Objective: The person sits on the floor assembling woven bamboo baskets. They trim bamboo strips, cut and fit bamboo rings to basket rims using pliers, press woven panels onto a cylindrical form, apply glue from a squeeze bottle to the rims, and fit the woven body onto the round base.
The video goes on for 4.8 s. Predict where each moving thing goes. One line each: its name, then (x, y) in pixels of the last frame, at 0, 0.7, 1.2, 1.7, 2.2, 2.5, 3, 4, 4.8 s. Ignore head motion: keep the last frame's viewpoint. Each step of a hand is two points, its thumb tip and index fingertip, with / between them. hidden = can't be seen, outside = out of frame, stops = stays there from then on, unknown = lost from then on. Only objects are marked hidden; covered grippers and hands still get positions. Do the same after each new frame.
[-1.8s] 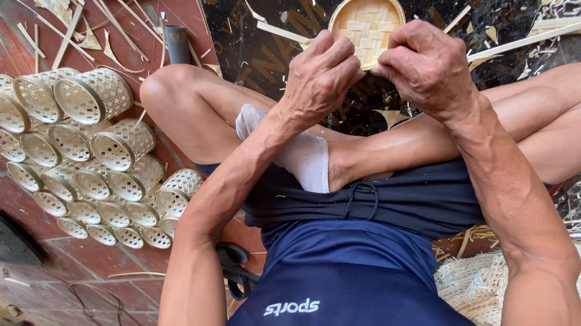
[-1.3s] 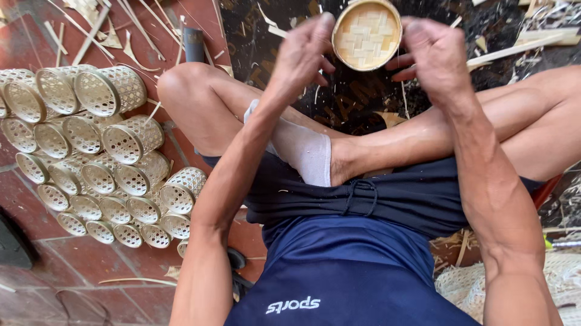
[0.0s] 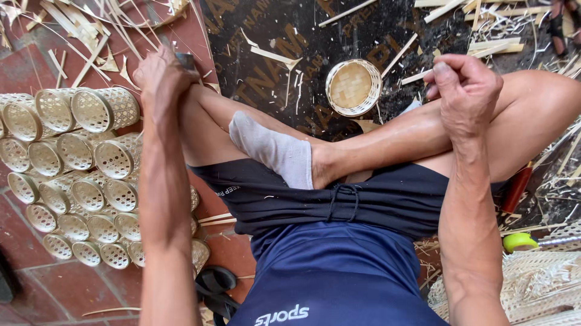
woven bamboo basket: (353, 87) (353, 87) (355, 85) (357, 84) (358, 85) (352, 85) (355, 79) (354, 83) (357, 75)
gray plastic pipe: (184, 62) (185, 53) (244, 67) (394, 104) (389, 94) (380, 91) (378, 95) (373, 90) (493, 84)
left hand: (205, 68)/(174, 53) (160, 32)/(143, 13) (347, 160)/(366, 71) (345, 119)/(345, 58) (345, 115)/(346, 56) (344, 118)/(344, 56) (344, 116)/(345, 54) (347, 114)/(347, 55) (353, 118)/(356, 67)
right hand: (439, 67)/(437, 65) (391, 42)/(386, 27) (349, 49)/outside (378, 118)/(419, 81) (361, 100)/(389, 73) (360, 99)/(383, 68) (358, 110)/(375, 84) (352, 100)/(371, 72) (575, 116)/(545, 91)

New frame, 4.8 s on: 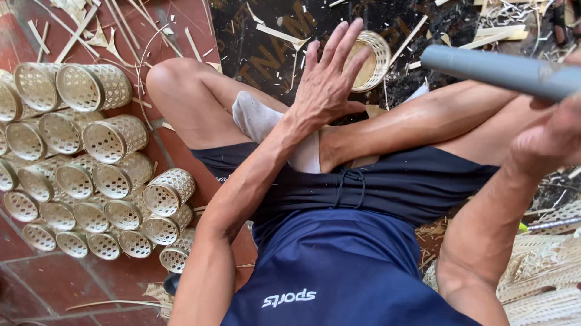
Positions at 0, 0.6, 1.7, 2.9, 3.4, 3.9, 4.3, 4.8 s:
woven bamboo basket: (365, 61) (356, 66) (320, 43) (321, 70) (358, 54) (353, 28) (336, 78) (329, 105)
gray plastic pipe: (504, 72) (411, 74) (460, 19) (374, 15) stops
glue squeeze bottle with red cap: hidden hidden hidden hidden hidden hidden (444, 56) (391, 68)
left hand: (358, 105)/(365, 52) (357, 86)/(345, 101) (314, 77)/(325, 38) (293, 94)/(311, 64) (336, 75)/(343, 47) (330, 61)/(340, 27) (302, 114)/(330, 77) (289, 139)/(327, 104)
right hand: (580, 104)/(549, 80) (377, 94)/(424, 50) outside outside unknown

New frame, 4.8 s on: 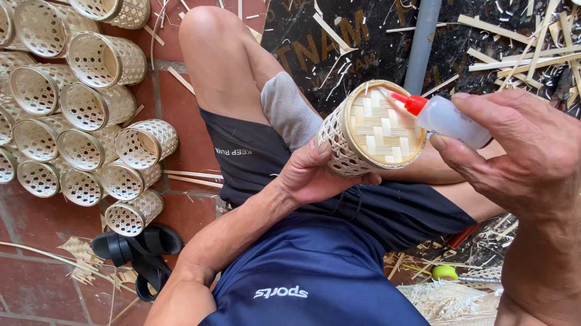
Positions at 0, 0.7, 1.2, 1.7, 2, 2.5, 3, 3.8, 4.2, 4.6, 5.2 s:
woven bamboo basket: (372, 129) (333, 122) (333, 135) (376, 120) (389, 131) (402, 146) (400, 154) (385, 135) (356, 92) (364, 119) (363, 169)
glue squeeze bottle with red cap: (450, 120) (460, 159) (454, 169) (427, 210) (430, 212) (454, 182) (447, 171) (448, 105) (494, 115) (476, 172) (454, 179)
left hand: (325, 146)/(364, 125) (321, 176)/(326, 122) (322, 195)/(328, 146) (320, 128)/(348, 98) (326, 125)/(363, 104) (342, 133)/(378, 131) (342, 143)/(380, 147) (347, 157)/(346, 113) (304, 99)/(349, 96) (309, 121)/(363, 110) (321, 149)/(364, 157)
right hand: (438, 132)/(463, 94) (450, 168)/(479, 132) (441, 172)/(472, 145) (418, 224)/(440, 182) (419, 228)/(436, 188) (426, 192)/(459, 149) (437, 190)/(463, 147) (463, 122)/(436, 114) (491, 144)/(485, 112) (475, 196)/(488, 165) (444, 198)/(468, 169)

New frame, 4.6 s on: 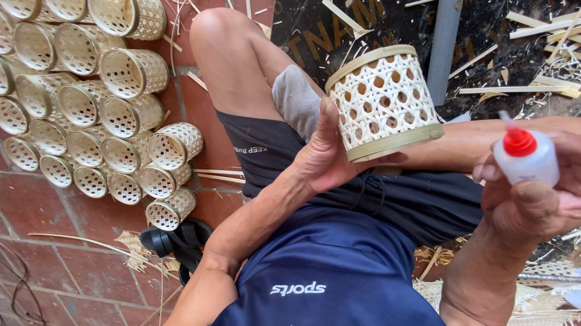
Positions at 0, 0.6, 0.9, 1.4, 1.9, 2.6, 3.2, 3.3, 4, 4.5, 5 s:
woven bamboo basket: (385, 103) (386, 159) (389, 166) (391, 172) (387, 172) (407, 150) (393, 173) (391, 173) (394, 163) (395, 161) (392, 173)
glue squeeze bottle with red cap: (527, 157) (499, 166) (493, 174) (481, 191) (500, 182) (477, 170) (490, 190) (490, 193) (474, 174) (467, 179) (485, 195)
left hand: (321, 110)/(385, 94) (338, 139)/(388, 146) (347, 144)/(397, 148) (350, 153)/(388, 162) (350, 147)/(391, 154) (363, 159)/(392, 143) (355, 183)/(385, 157) (359, 185)/(384, 154) (380, 175)/(386, 141) (354, 175)/(384, 146) (361, 185)/(384, 155)
right hand: (524, 186)/(543, 147) (487, 188)/(517, 153) (485, 195)/(513, 158) (475, 203)/(485, 181) (471, 192)/(459, 164) (483, 192)/(493, 162) (482, 202)/(502, 173) (480, 203)/(507, 169) (493, 194)/(491, 165) (473, 194)/(482, 170) (474, 204)/(503, 173)

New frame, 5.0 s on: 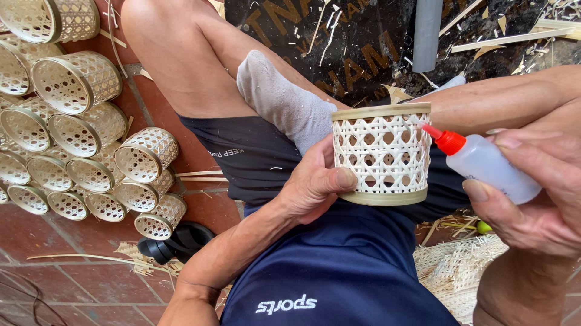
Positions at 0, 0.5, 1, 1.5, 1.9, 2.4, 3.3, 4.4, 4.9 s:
woven bamboo basket: (381, 154) (382, 144) (380, 153) (373, 155) (377, 157) (361, 98) (28, 147) hidden (140, 111)
glue squeeze bottle with red cap: (488, 166) (492, 154) (454, 152) (474, 158) (478, 169) (547, 115) hidden outside outside
left hand: (347, 177)/(372, 130) (345, 156)/(377, 127) (343, 161)/(377, 131) (351, 152)/(373, 130) (355, 151)/(379, 136) (301, 90)/(378, 96) (11, 156)/(21, 129) (186, 93)/(166, 75) (292, 61)/(290, 33)
right hand: (476, 176)/(508, 138) (498, 173)/(507, 134) (469, 169)/(472, 138) (463, 166)/(493, 136) (460, 176)/(496, 143) (535, 149)/(526, 113) (499, 37)/(484, 35) outside outside

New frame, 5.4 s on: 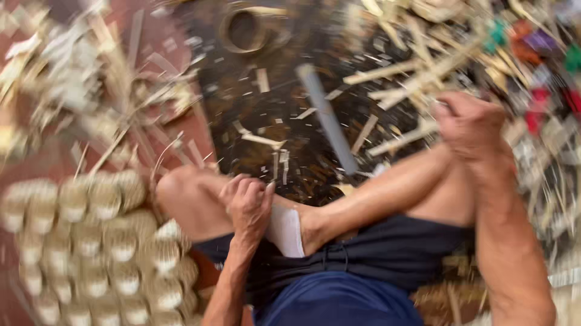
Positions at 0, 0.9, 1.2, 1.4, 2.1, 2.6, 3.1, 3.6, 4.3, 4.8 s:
rectangular woven cane panel: hidden hidden outside outside (201, 139) (263, 134) (337, 138) (331, 143) (310, 165) (304, 167)
dark metal scissors: hidden hidden hidden hidden hidden hidden hidden (511, 273) (415, 219) (402, 207)
left hand: (270, 189)/(263, 192) (378, 139)/(412, 97) (346, 142)/(352, 109) (349, 157)/(355, 137) (268, 147)/(275, 143) (283, 148)/(290, 147) (367, 164)/(379, 162) (374, 165)/(390, 167) (359, 187)/(366, 164) (352, 189)/(358, 181)
right hand: (440, 104)/(439, 99) outside outside outside (352, 184)/(346, 177) (525, 240)/(525, 234) (488, 253)/(507, 246) (458, 286)/(460, 274) (382, 248)/(388, 217) (379, 235)/(378, 224)

